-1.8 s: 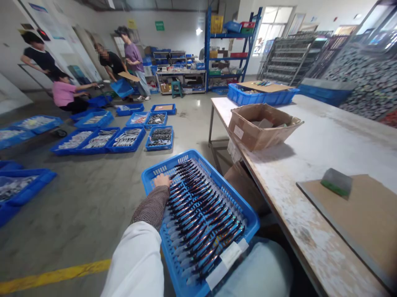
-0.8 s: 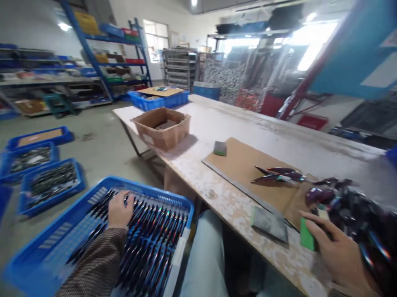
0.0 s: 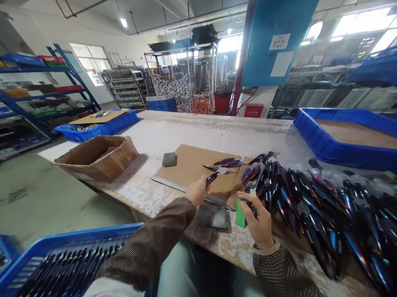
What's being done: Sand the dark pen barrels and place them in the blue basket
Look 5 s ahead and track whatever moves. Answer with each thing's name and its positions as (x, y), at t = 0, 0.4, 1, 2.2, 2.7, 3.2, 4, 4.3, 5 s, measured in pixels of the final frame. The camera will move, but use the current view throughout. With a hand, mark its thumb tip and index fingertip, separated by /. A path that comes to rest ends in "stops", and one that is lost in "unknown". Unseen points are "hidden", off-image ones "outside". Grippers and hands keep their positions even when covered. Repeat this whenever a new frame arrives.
dark glossy lure-shaped barrel: (212, 177) (202, 236) (209, 233) (208, 234) (210, 235) (210, 237) (211, 231) (211, 231) (207, 239)
green and grey sanding sponge: (242, 214) (227, 213) (210, 204) (215, 201) (211, 202) (211, 209) (208, 202) (210, 202) (221, 196)
small scraping knife: (252, 196) (235, 194) (211, 190) (215, 188) (211, 191) (211, 197) (208, 190) (210, 189) (231, 195)
left hand: (208, 186)/(207, 183) (201, 247)/(201, 236) (206, 249)/(205, 247) (205, 249)/(202, 230) (208, 250)/(205, 231) (209, 250)/(206, 232) (209, 251)/(205, 231) (209, 250)/(205, 231) (204, 251)/(203, 231)
right hand: (242, 203)/(239, 198) (224, 204)/(225, 198) (201, 208)/(202, 204) (211, 201)/(210, 199) (206, 204)/(207, 204) (206, 207)/(206, 206) (204, 204)/(204, 203) (206, 203)/(206, 202) (223, 195)/(222, 185)

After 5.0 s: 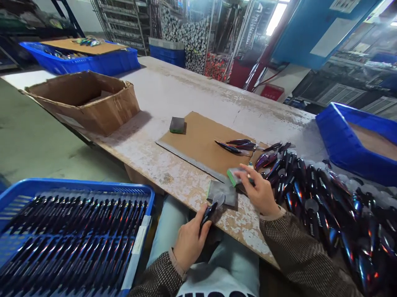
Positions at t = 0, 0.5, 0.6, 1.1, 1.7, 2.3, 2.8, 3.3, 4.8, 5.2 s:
small scraping knife: (251, 178) (240, 202) (239, 202) (233, 203) (234, 205) (232, 203) (234, 205) (234, 204) (231, 202) (232, 201)
right hand: (242, 176)/(240, 165) (231, 203)/(226, 196) (228, 203)/(224, 199) (223, 202)/(221, 202) (224, 201)/(223, 205) (223, 201)/(222, 205) (224, 201)/(223, 207) (224, 200)/(223, 204) stops

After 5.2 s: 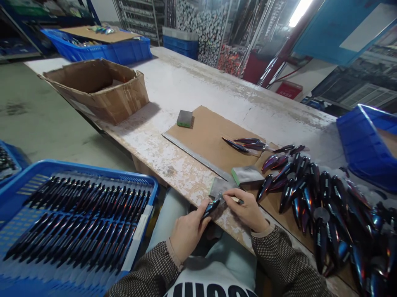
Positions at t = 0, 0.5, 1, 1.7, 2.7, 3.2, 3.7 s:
small scraping knife: (234, 200) (234, 201) (235, 203) (237, 201) (241, 199) (253, 202) (252, 191)
right hand: (226, 197)/(223, 199) (226, 198)/(223, 200) (225, 199)/(223, 202) (227, 197)/(224, 200) (231, 195)/(227, 196) (240, 198)/(234, 191) (243, 188)/(245, 174)

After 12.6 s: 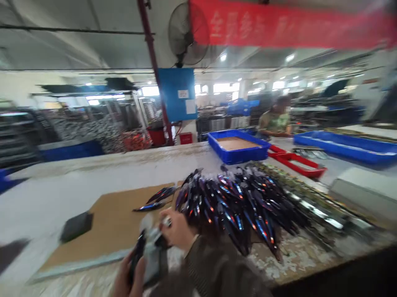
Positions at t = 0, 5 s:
green and grey sanding sponge: (158, 238) (160, 227)
right hand: (157, 226)/(157, 217) (166, 224)/(168, 230)

